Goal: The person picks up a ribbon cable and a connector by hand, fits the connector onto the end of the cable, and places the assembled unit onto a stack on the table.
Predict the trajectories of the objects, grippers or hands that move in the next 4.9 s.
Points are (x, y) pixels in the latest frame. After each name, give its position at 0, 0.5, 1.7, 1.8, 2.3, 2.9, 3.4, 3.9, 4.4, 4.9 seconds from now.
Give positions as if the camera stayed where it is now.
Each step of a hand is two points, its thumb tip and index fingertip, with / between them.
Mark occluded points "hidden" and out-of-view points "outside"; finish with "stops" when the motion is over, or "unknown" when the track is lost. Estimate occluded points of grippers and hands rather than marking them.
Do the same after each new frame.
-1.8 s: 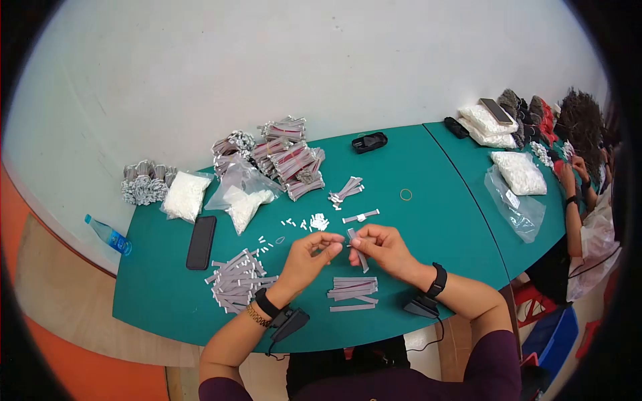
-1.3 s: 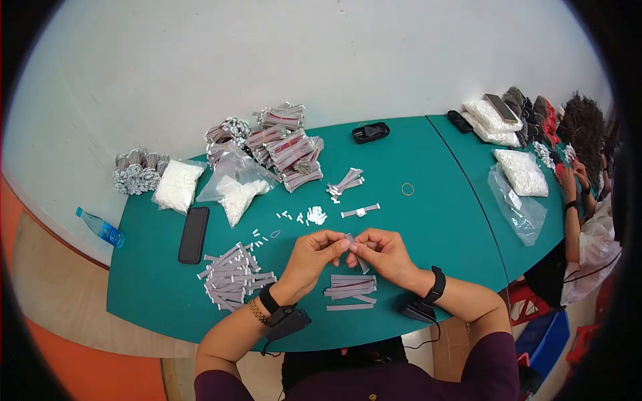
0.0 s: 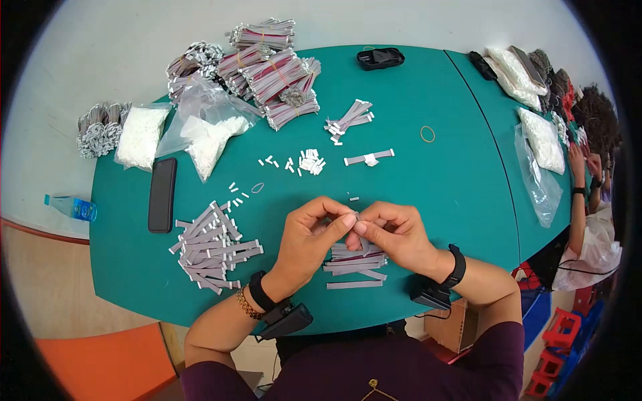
grey ribbon cable: (363, 239) (358, 223) (361, 215) (362, 214) (361, 217) (362, 217) (363, 214) (364, 218) (370, 217) (359, 226)
small white connector: (299, 171) (299, 171) (299, 171) (299, 171) (299, 171) (299, 171) (299, 171) (294, 172) (339, 199) (347, 226)
left hand: (352, 221)/(353, 219) (350, 219)/(349, 216) (347, 214)/(351, 212) (348, 216)/(350, 215) (352, 219)/(353, 217) (353, 220)/(354, 218) (341, 201)/(342, 196) (299, 179)/(294, 170) (340, 208)/(342, 192) (343, 229)/(345, 220)
right hand: (361, 227)/(354, 231) (359, 228)/(352, 229) (364, 219)/(364, 226) (365, 220)/(365, 226) (363, 224)/(364, 227) (364, 224)/(363, 227) (366, 220)/(365, 224) (368, 223)/(368, 230) (373, 223)/(373, 228) (363, 231)/(363, 236)

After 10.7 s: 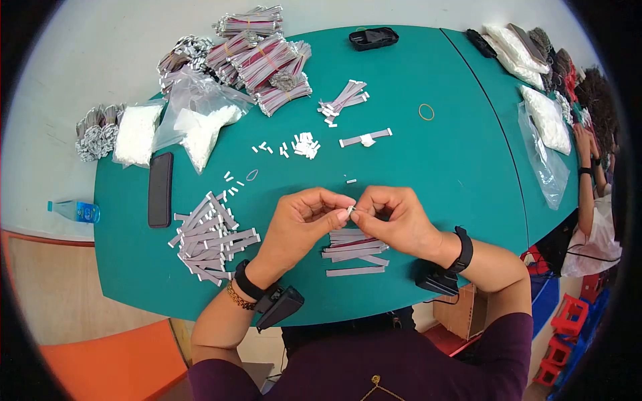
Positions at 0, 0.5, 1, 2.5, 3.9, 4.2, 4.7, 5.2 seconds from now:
left hand: (346, 213)/(351, 205) (345, 217)/(349, 207) (338, 213)/(345, 201) (343, 213)/(345, 203) (341, 213)/(346, 206) (344, 215)/(348, 208) (346, 214)/(347, 204) (341, 208)/(339, 210)
right hand: (354, 216)/(365, 224) (353, 218)/(361, 228) (352, 215)/(356, 221) (355, 208)/(356, 211) (356, 214)/(359, 218) (356, 213)/(360, 219) (354, 209)/(356, 214) (354, 214)/(358, 220)

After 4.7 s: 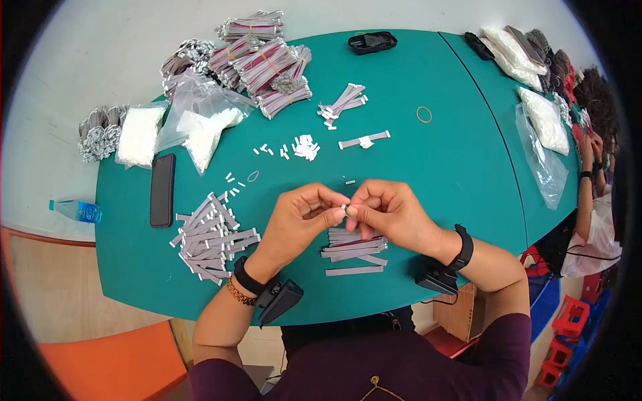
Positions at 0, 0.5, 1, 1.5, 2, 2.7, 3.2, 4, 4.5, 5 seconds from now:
grey ribbon cable: (347, 212) (344, 210) (343, 210) (255, 222) hidden hidden hidden hidden hidden hidden
grey ribbon cable: hidden hidden hidden hidden (348, 234) (352, 209) (350, 201) (357, 192) stops
left hand: (344, 213)/(345, 203) (340, 207)/(337, 209) (337, 205)/(338, 204) (223, 219)/(224, 219) (168, 239)/(166, 228) (335, 208)/(331, 198) (332, 187)/(333, 177) (338, 175)/(338, 171) stops
right hand: (352, 208)/(355, 214) (352, 213)/(356, 219) (351, 211)/(356, 220) (357, 202)/(355, 204) (360, 237)/(360, 228) (352, 202)/(355, 207) (342, 188)/(340, 204) (349, 181)/(343, 190) stops

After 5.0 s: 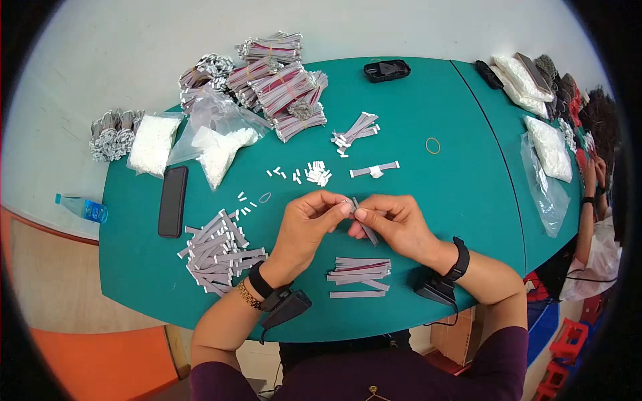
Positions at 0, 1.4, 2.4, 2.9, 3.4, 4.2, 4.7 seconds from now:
grey ribbon cable: (365, 223) (363, 219) (358, 211) (360, 212) (356, 221) stops
small white connector: (299, 180) (299, 180) (295, 180) (316, 184) (346, 215) (350, 220) (350, 220)
left hand: (346, 207)/(348, 205) (349, 212)/(351, 209) (297, 187)/(295, 176) (313, 191)/(312, 183) (344, 220)/(347, 208) (346, 224)/(350, 212) (347, 224)/(351, 213)
right hand: (360, 212)/(353, 221) (355, 217)/(349, 219) (360, 217)/(364, 225) (361, 217)/(365, 225) (361, 225)/(364, 233) stops

